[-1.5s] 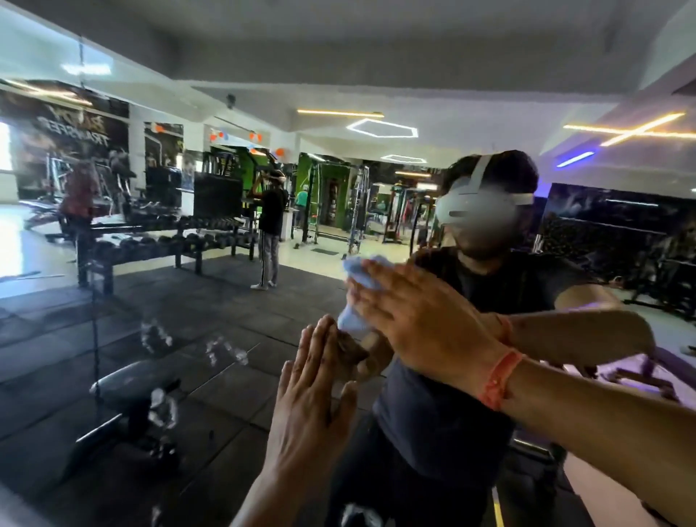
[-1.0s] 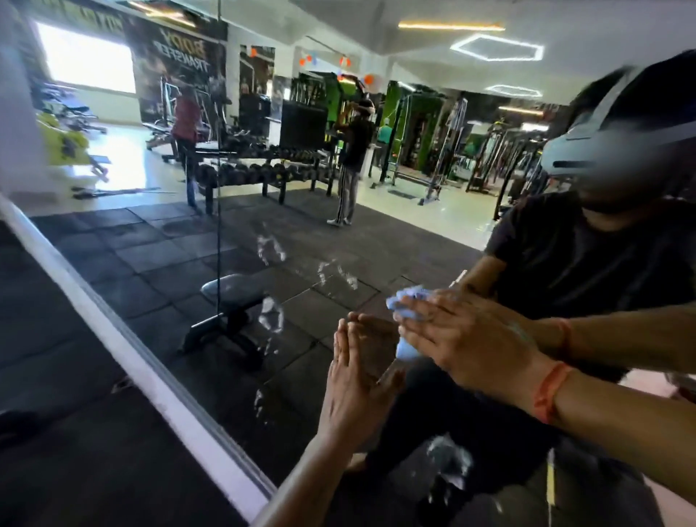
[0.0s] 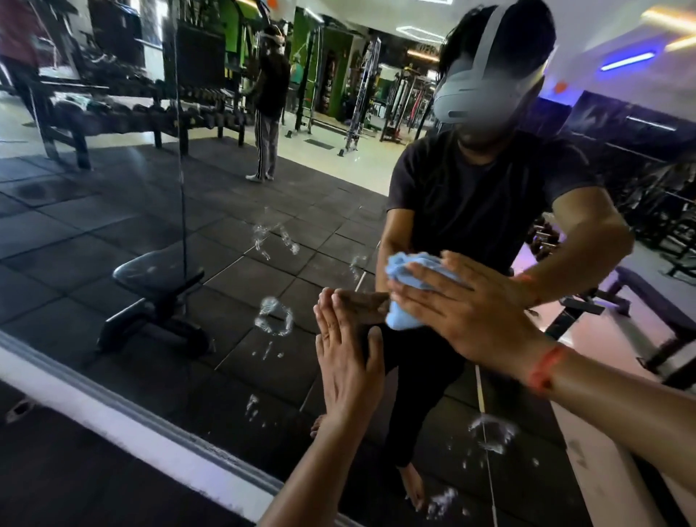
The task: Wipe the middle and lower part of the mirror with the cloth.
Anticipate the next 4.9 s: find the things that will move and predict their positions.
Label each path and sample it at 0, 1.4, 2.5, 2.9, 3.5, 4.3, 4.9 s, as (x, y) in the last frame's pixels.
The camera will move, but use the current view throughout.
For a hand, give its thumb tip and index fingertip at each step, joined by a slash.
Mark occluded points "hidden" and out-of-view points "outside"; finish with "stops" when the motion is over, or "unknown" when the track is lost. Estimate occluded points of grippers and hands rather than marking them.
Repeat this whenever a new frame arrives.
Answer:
light blue cloth: (413, 288) (351, 296) (278, 244) (248, 226) (291, 245) (265, 220) (250, 196)
left hand: (372, 327)/(333, 293) (270, 263)/(245, 216) (211, 243)/(218, 200) (205, 240)/(212, 199) (204, 243)/(197, 195) (199, 241)/(190, 191) (197, 245)/(192, 199)
right hand: (428, 305)/(400, 281) (353, 319)/(346, 279) (261, 247)/(295, 236) (233, 238)/(260, 217) (289, 271)/(290, 223) (277, 244)/(241, 204) (251, 222)/(243, 173)

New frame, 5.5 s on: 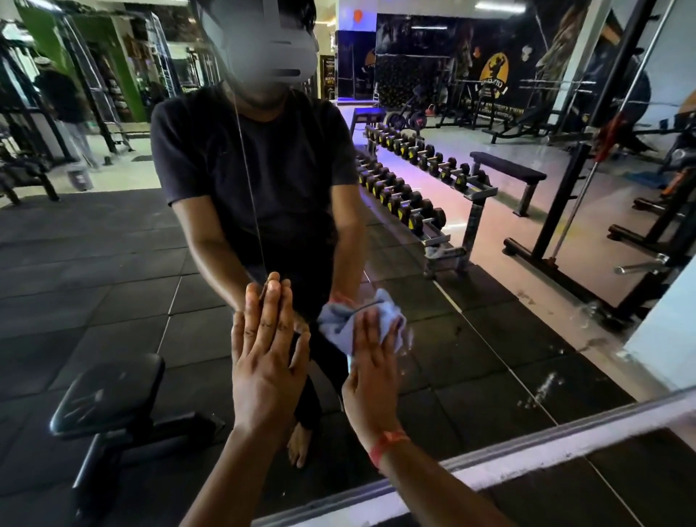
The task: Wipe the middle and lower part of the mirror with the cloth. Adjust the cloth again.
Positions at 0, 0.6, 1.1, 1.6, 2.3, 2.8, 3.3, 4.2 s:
light blue cloth: (361, 326) (379, 350) (376, 352) (355, 360) (395, 353) (408, 429) (494, 469) (628, 495)
left hand: (301, 332)/(279, 289) (298, 336)/(281, 293) (290, 343)/(280, 300) (288, 350)/(279, 302) (290, 358)/(283, 304) (384, 406)/(377, 380) (455, 421)/(449, 386) (568, 383)/(590, 405)
right hand: (357, 357)/(370, 310) (380, 357)/(410, 325) (380, 351)/(410, 327) (369, 360)/(392, 337) (399, 348)/(422, 338) unknown

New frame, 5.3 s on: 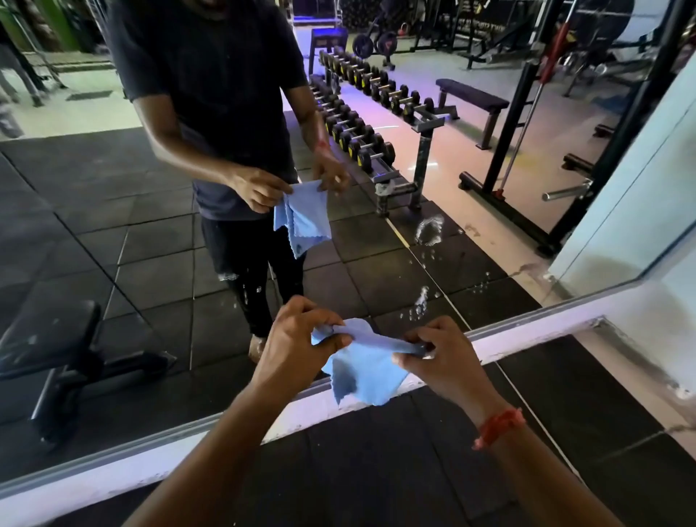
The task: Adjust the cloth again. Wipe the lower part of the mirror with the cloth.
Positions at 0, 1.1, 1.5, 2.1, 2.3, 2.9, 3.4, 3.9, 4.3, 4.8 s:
light blue cloth: (365, 359) (264, 229) (232, 266) (140, 245) (170, 299) (242, 262) (197, 299) (230, 269) (238, 292) (223, 275)
left hand: (345, 337)/(340, 322) (147, 239)/(172, 207) (151, 240)/(163, 213) (135, 307)/(107, 281) (124, 315)/(101, 292) (165, 314)/(144, 286) (165, 295)/(151, 270) stops
right hand: (395, 359)/(400, 344) (252, 231)/(280, 199) (231, 284)/(204, 272) (148, 253)/(122, 227) (192, 293)/(158, 294) (251, 275)/(237, 250) (210, 299)/(186, 295) (238, 268)/(215, 256) (246, 291)/(225, 285) (232, 277)/(215, 262)

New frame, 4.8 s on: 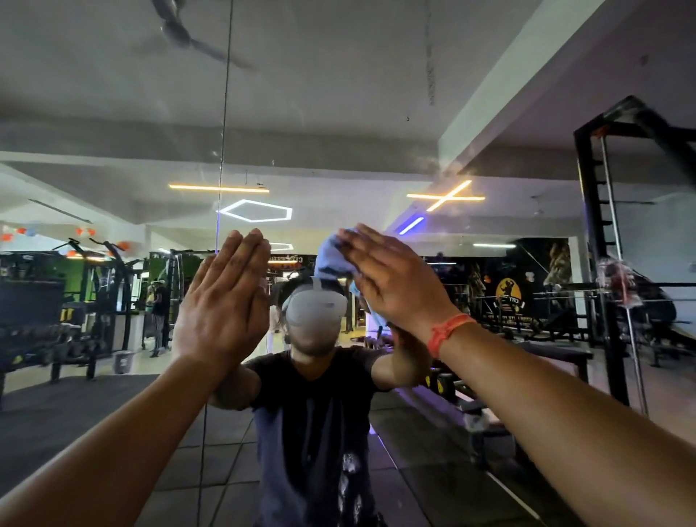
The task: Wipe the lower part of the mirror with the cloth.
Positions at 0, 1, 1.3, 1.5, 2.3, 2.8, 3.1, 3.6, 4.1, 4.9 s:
light blue cloth: (343, 263) (302, 355) (308, 337) (326, 327) (382, 311) (390, 311) (399, 303) (297, 236) (267, 198) (228, 162)
left hand: (258, 283)/(260, 242) (254, 294)/(254, 251) (252, 304)/(252, 259) (249, 308)/(248, 263) (250, 315)/(248, 268) (249, 316)/(245, 269) (248, 316)/(247, 271) (246, 280)/(238, 237) (233, 224)/(218, 184) (234, 227)/(220, 185)
right hand: (354, 265)/(340, 237) (310, 362)/(282, 345) (315, 347)/(298, 322) (344, 319)/(316, 305) (399, 312)/(383, 282) (392, 332)/(384, 296) (407, 323)/(400, 287) (301, 244)/(290, 224) (281, 208)/(252, 191) (248, 173)/(216, 159)

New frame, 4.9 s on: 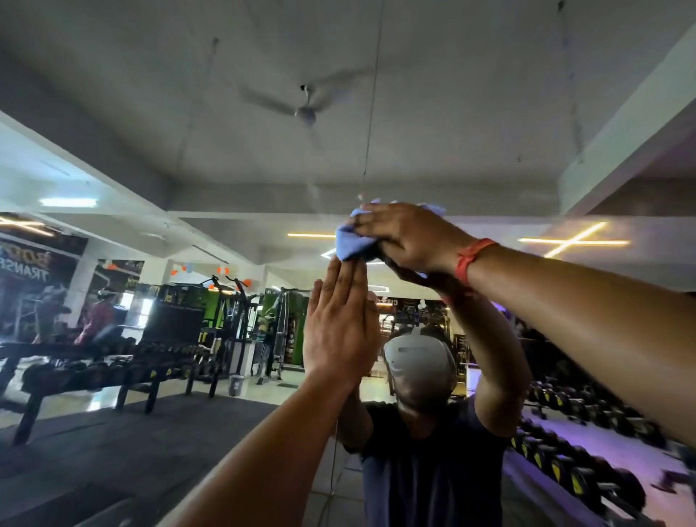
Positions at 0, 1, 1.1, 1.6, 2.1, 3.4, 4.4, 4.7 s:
light blue cloth: (364, 234) (619, 209) (518, 219) (477, 245) (475, 261) (458, 468) outside outside
left hand: (367, 294)/(356, 255) (408, 280)/(394, 239) (406, 281)/(393, 240) (405, 281)/(394, 240) (405, 281)/(395, 239) (380, 417)/(373, 363) outside outside
right hand: (381, 244)/(353, 231) (618, 224)/(626, 197) (529, 240)/(522, 204) (489, 260)/(465, 229) (496, 276)/(470, 243) (474, 487)/(439, 455) outside outside

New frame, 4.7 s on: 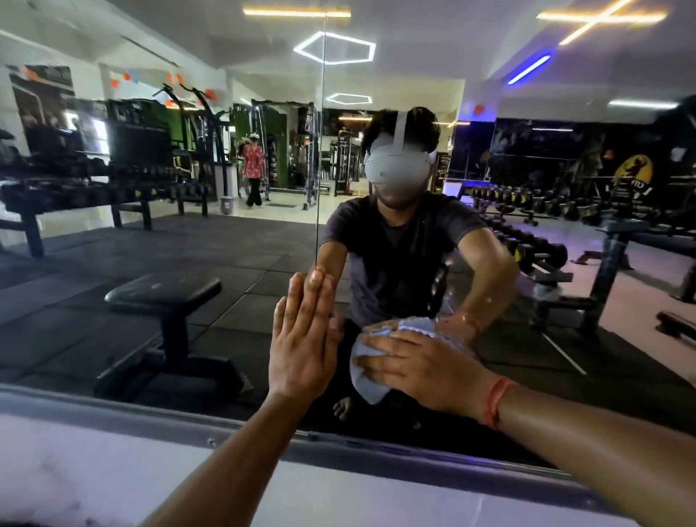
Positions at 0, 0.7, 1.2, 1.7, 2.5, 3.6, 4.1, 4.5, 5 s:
light blue cloth: (386, 359) (449, 292) (447, 303) (479, 271) (496, 356) (459, 448) (410, 432) (384, 407) (394, 298)
left hand: (331, 319)/(324, 276) (380, 291)/(385, 248) (376, 251)/(409, 217) (375, 248)/(408, 217) (358, 339)/(359, 296) (332, 472)/(314, 429) (321, 450)/(309, 410) (306, 420)/(309, 383) (314, 307)/(317, 269)
right hand: (381, 369)/(365, 357) (460, 298)/(433, 283) (446, 311)/(423, 298) (488, 291)/(461, 265) (494, 390)/(480, 348) (465, 468)/(433, 443) (405, 446)/(376, 433) (381, 424)/(353, 411) (394, 287)/(384, 258)

